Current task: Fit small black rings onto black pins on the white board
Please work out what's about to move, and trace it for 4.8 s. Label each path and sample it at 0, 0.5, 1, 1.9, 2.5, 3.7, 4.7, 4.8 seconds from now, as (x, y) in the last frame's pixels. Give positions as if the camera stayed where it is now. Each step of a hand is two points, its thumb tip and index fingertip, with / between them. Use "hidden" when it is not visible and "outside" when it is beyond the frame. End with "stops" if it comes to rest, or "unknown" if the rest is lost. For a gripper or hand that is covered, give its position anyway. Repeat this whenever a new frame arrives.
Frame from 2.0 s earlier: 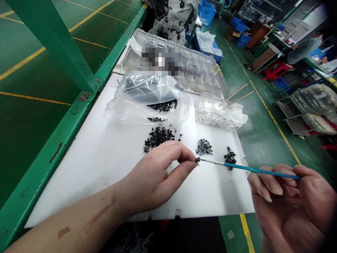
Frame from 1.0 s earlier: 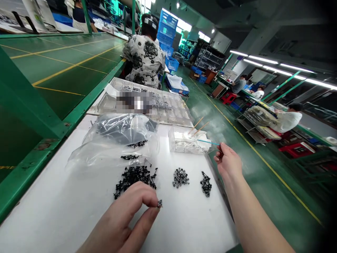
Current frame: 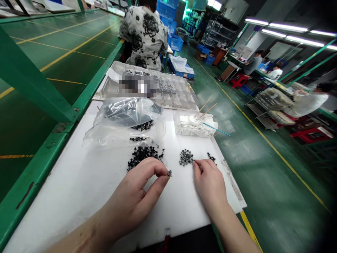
small black pin: (169, 174) (177, 183) (177, 184) (178, 186) (179, 185) hidden hidden hidden
small black ring: hidden (193, 188) (192, 185) (180, 185) (186, 189) hidden hidden hidden
small black pin: hidden hidden hidden hidden hidden hidden (168, 161) (185, 161)
left hand: (162, 175)/(167, 181) (169, 186)/(173, 190) (170, 187)/(174, 191) (171, 188)/(175, 191) (172, 187)/(173, 184) (153, 150)/(153, 151) (170, 163)/(157, 162) (189, 161)/(171, 161)
right hand: (198, 163)/(194, 163) (190, 184)/(189, 180) (191, 186)/(190, 179) (178, 189)/(173, 185) (187, 191)/(185, 188) (216, 190)/(218, 181) (234, 146)/(237, 147) unknown

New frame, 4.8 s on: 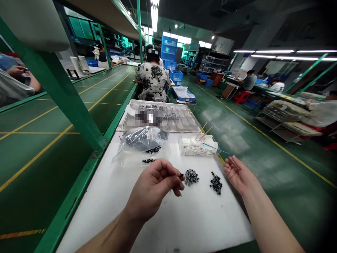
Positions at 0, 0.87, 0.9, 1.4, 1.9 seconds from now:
thin blue-handled brush: (217, 149) (227, 137) (226, 137) (221, 145) (219, 148)

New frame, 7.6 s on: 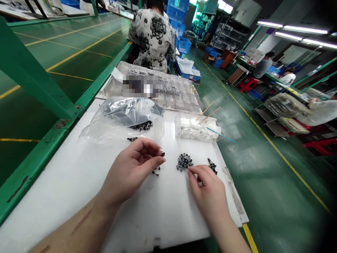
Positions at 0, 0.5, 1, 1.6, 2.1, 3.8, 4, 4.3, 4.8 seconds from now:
small black pin: (162, 154) (168, 161) (170, 164) (171, 164) (172, 166) hidden hidden hidden hidden
left hand: (166, 156)/(160, 152) (170, 164)/(165, 159) (170, 165)/(168, 164) (169, 163)/(171, 165) (168, 163)/(171, 166) (163, 154)/(157, 152) stops
right hand: (191, 172)/(187, 171) (184, 171)/(183, 173) (175, 170)/(179, 165) (171, 167)/(172, 159) (173, 171)/(175, 168) (234, 140)/(235, 147) (230, 136)/(231, 142) (235, 136)/(237, 138) (235, 132)/(237, 136)

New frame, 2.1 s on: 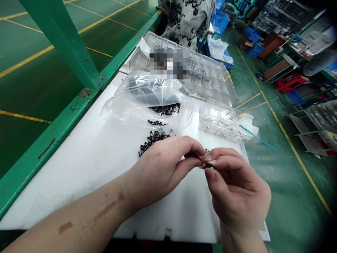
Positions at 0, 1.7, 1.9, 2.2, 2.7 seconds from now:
thin blue-handled brush: (257, 137) (257, 137) (258, 135) (260, 133) (264, 131)
left hand: (198, 157)/(204, 162) (194, 145)/(185, 141) stops
right hand: (203, 168)/(211, 166) (280, 147)/(277, 155) (273, 140)/(270, 147) (283, 141)/(282, 145) (288, 136)/(284, 142)

